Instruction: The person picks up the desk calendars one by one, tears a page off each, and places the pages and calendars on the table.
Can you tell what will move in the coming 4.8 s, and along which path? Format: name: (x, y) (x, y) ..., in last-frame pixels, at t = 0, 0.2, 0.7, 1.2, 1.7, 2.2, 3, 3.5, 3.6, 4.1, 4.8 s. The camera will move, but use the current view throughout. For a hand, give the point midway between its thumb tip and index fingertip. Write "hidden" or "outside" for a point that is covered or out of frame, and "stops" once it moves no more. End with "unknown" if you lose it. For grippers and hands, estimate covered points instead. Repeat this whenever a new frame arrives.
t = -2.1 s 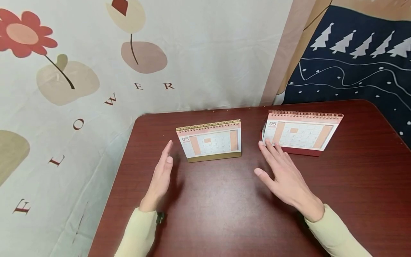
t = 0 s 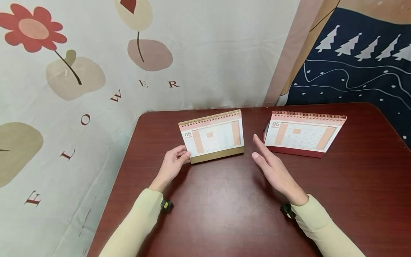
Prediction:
desk calendar with gold base: (213, 137) (212, 135) (217, 133) (231, 133) (234, 132) (237, 132) (238, 132) (238, 130) (237, 127) (239, 123) (245, 126)
left hand: (185, 152) (185, 151) (186, 147) (195, 145) (201, 144) (204, 142) (203, 138) (207, 142) (211, 144) stops
right hand: (248, 144) (252, 144) (258, 145) (249, 146) (231, 144) (224, 145) (226, 145) (227, 143) (226, 143) (226, 142) (232, 141)

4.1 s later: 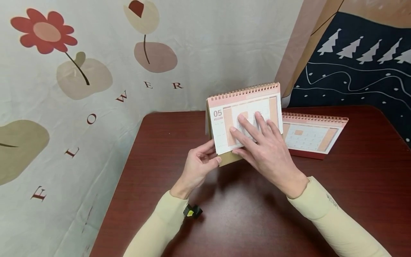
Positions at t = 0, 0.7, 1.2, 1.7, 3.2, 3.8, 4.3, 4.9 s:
right hand: (228, 141) (234, 140) (228, 141) (227, 140) (234, 142) (234, 144) (235, 144) (250, 131)

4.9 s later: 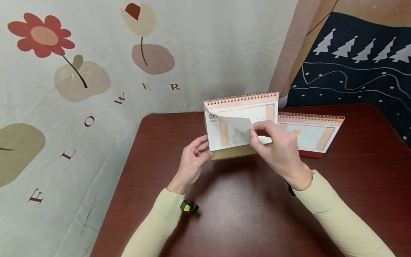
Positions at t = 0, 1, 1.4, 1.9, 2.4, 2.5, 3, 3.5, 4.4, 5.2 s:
desk calendar with gold base: (239, 130) (229, 134) (230, 136) (238, 148) (219, 141) (221, 139) (221, 136) (205, 129) (205, 126) (202, 124)
loose calendar page: (241, 120) (233, 101) (239, 97) (250, 99) (274, 70) (280, 67) (297, 74) (313, 81) (281, 135) (257, 178)
left hand: (207, 144) (195, 146) (192, 147) (195, 152) (185, 154) (185, 152) (182, 152) (175, 147) (174, 143) (173, 142)
right hand: (247, 131) (247, 94) (248, 83) (252, 70) (291, 43) (303, 39) unknown

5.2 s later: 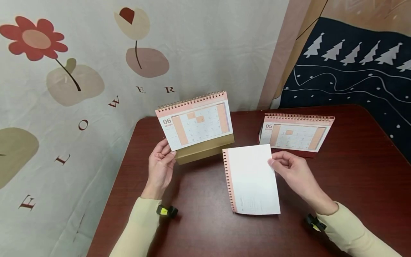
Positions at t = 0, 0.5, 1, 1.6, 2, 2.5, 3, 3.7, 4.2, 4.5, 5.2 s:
desk calendar with gold base: (197, 126) (197, 127) (199, 129) (200, 129) (203, 129) (204, 126) (204, 136) (204, 142) (198, 140) stops
loose calendar page: (252, 180) (244, 195) (244, 200) (243, 203) stops
left hand: (167, 145) (167, 145) (169, 145) (170, 144) (173, 142) (175, 137) (175, 144) (175, 155) (171, 154) (170, 155) (159, 148)
right hand: (264, 160) (256, 176) (252, 180) (260, 165) (269, 156) (273, 155) (278, 152) (289, 148) (290, 149) (290, 149) (298, 148)

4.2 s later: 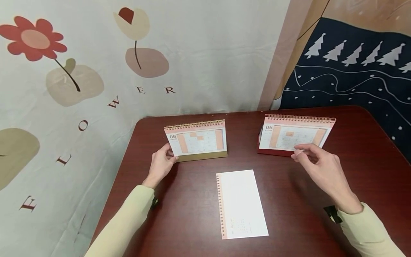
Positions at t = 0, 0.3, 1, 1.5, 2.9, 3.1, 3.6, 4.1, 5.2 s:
left hand: (171, 155) (170, 156) (159, 149) (179, 143) (250, 136) (251, 139) (253, 139) (254, 138) (257, 138)
right hand: (290, 151) (290, 151) (298, 149) (311, 148) (329, 133) (326, 133) (325, 133) (323, 133) (322, 131)

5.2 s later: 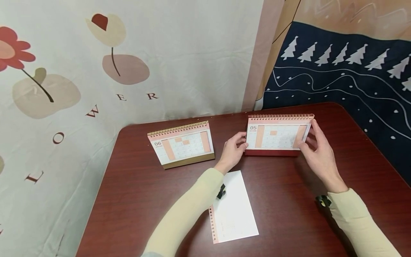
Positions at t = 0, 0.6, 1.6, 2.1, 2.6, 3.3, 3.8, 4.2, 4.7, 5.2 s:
desk calendar with red base: (278, 135) (280, 136) (275, 132) (270, 130) (268, 130) (268, 132) (269, 135) stops
left hand: (243, 139) (244, 141) (238, 140) (234, 138) (231, 138) stops
right hand: (302, 129) (307, 128) (305, 126) (286, 134) (262, 142) (249, 146) (246, 146) stops

